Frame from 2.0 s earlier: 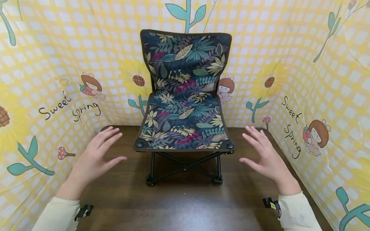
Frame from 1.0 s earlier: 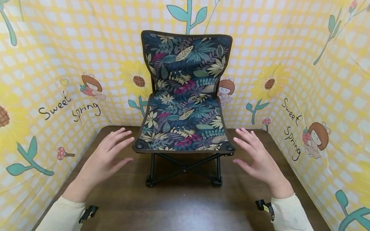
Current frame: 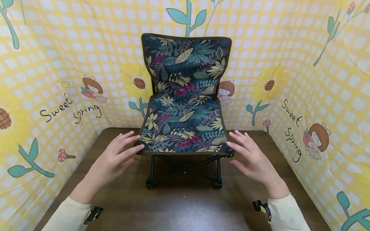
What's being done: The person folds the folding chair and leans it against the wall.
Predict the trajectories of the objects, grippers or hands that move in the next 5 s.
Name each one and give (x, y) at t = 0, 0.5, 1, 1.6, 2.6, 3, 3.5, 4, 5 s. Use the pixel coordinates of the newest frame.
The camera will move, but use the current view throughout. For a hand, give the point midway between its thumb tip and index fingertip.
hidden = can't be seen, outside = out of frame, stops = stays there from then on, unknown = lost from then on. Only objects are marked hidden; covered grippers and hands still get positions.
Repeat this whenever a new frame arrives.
left hand: (135, 152) (138, 153) (140, 154) (140, 154) (142, 154) (142, 154) (143, 154) (144, 153) (145, 150)
right hand: (222, 151) (220, 151) (218, 152) (216, 152) (216, 153) (216, 154) (216, 154) (215, 153) (213, 151)

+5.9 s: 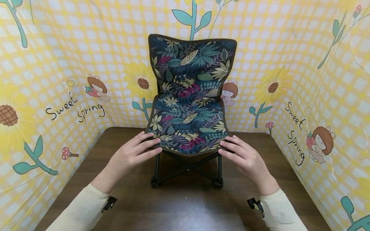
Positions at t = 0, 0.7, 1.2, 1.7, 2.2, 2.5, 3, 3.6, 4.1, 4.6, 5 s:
left hand: (151, 148) (152, 147) (152, 146) (153, 144) (153, 143) (153, 142) (155, 141) (155, 140) stops
right hand: (217, 151) (217, 149) (216, 148) (216, 146) (216, 145) (215, 144) (217, 142) (216, 141) (215, 139) stops

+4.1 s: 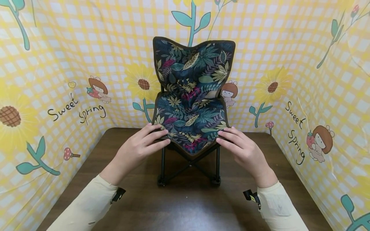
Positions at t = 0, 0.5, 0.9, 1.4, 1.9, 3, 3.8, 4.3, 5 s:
left hand: (159, 141) (160, 140) (160, 139) (160, 138) (161, 137) (163, 136) (165, 135) stops
right hand: (217, 139) (216, 138) (216, 138) (215, 136) (214, 135) (213, 134) (212, 133) (210, 132) (209, 131)

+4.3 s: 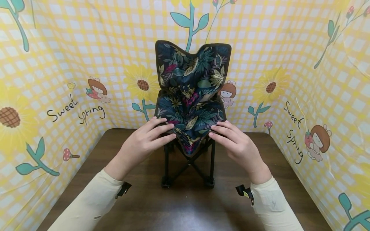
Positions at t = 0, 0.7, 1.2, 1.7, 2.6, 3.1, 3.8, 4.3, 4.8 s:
left hand: (165, 135) (166, 135) (166, 135) (167, 134) (170, 133) (171, 132) (172, 131) stops
right hand: (209, 134) (208, 133) (207, 133) (206, 132) (205, 131) (204, 130) (202, 129) stops

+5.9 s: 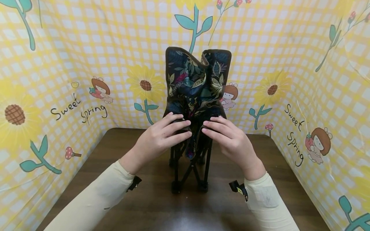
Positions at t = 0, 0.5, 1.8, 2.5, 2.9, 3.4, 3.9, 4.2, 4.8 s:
right hand: (202, 131) (202, 130) (200, 128) (199, 128) (198, 128) (199, 128) (196, 128) stops

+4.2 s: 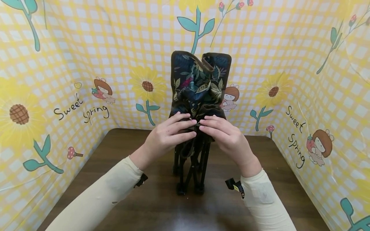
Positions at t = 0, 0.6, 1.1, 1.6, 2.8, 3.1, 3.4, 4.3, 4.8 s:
left hand: (186, 132) (185, 132) (185, 132) (186, 131) (185, 134) (182, 134) (179, 133) (167, 129) (163, 130)
right hand: (198, 130) (197, 130) (198, 130) (199, 131) (203, 133) (205, 133) (209, 133) (219, 130) (225, 130)

